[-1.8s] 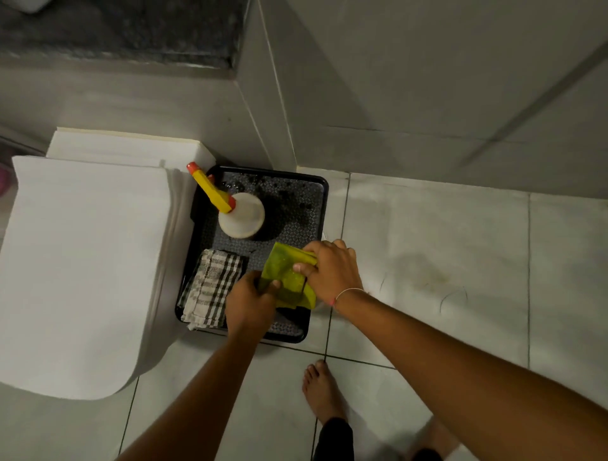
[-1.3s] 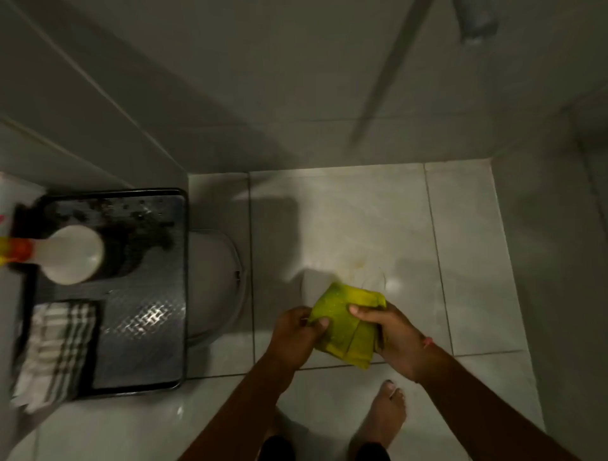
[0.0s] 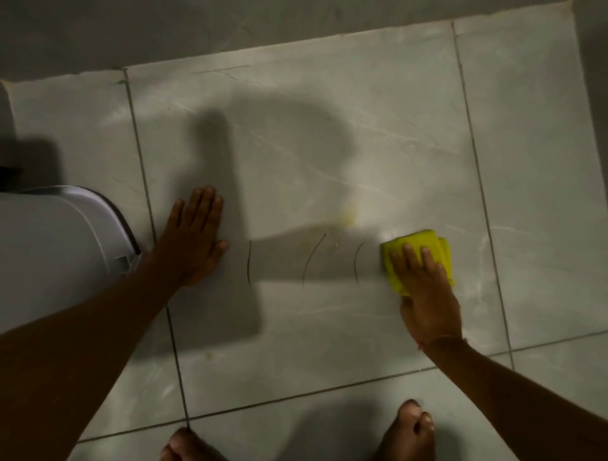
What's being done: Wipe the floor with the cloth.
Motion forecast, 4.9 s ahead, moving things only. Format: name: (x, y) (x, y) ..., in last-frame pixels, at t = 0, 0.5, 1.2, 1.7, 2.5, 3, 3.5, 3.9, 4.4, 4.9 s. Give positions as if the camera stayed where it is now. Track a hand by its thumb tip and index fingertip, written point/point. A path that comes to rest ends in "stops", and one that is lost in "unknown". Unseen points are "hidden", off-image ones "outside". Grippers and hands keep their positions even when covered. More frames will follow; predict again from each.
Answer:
yellow cloth: (418, 260) (424, 215) (396, 214) (349, 247) (333, 273) (347, 245) (304, 229) (280, 251) (291, 252) (251, 323)
right hand: (412, 301)/(399, 254) (403, 238)/(410, 199) (386, 241)/(388, 199) (347, 268)/(327, 235) (333, 292)/(307, 270) (344, 264)/(324, 235) (286, 253)/(283, 217) (271, 274)/(254, 249) (287, 275)/(271, 246) (251, 353)/(227, 317)

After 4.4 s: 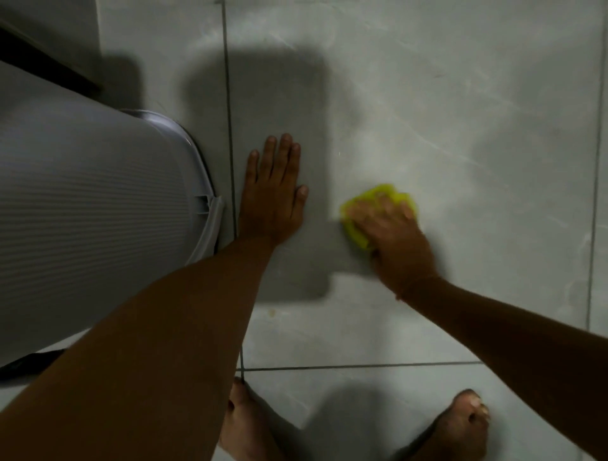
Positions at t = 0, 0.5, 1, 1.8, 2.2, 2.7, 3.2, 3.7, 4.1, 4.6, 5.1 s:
yellow cloth: (378, 217) (321, 284) (297, 328) (486, 256) (557, 187) (501, 99) (418, 110) (388, 229) (373, 210) (372, 266) (377, 259)
right hand: (371, 241)/(354, 208) (319, 315)/(295, 275) (296, 348)/(268, 327) (445, 264)/(484, 232) (519, 187)/(567, 169) (462, 121)/(499, 74) (414, 147)/(396, 97) (394, 246)/(361, 226) (360, 233)/(349, 196) (363, 294)/(349, 253) (372, 282)/(349, 248)

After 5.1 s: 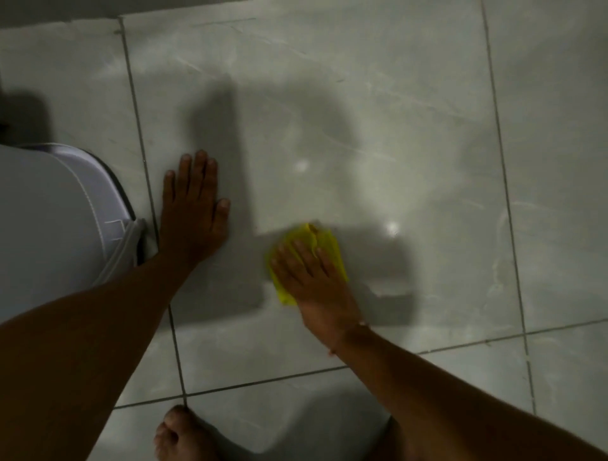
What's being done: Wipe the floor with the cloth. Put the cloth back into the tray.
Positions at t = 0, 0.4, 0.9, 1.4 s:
yellow cloth: (307, 263) (395, 146) (343, 256) hidden
left hand: (223, 200)/(209, 161) (223, 201)/(210, 162) (250, 258)/(248, 204) unknown
right hand: (305, 287)/(278, 255) (364, 164)/(381, 117) (338, 275)/(318, 243) unknown

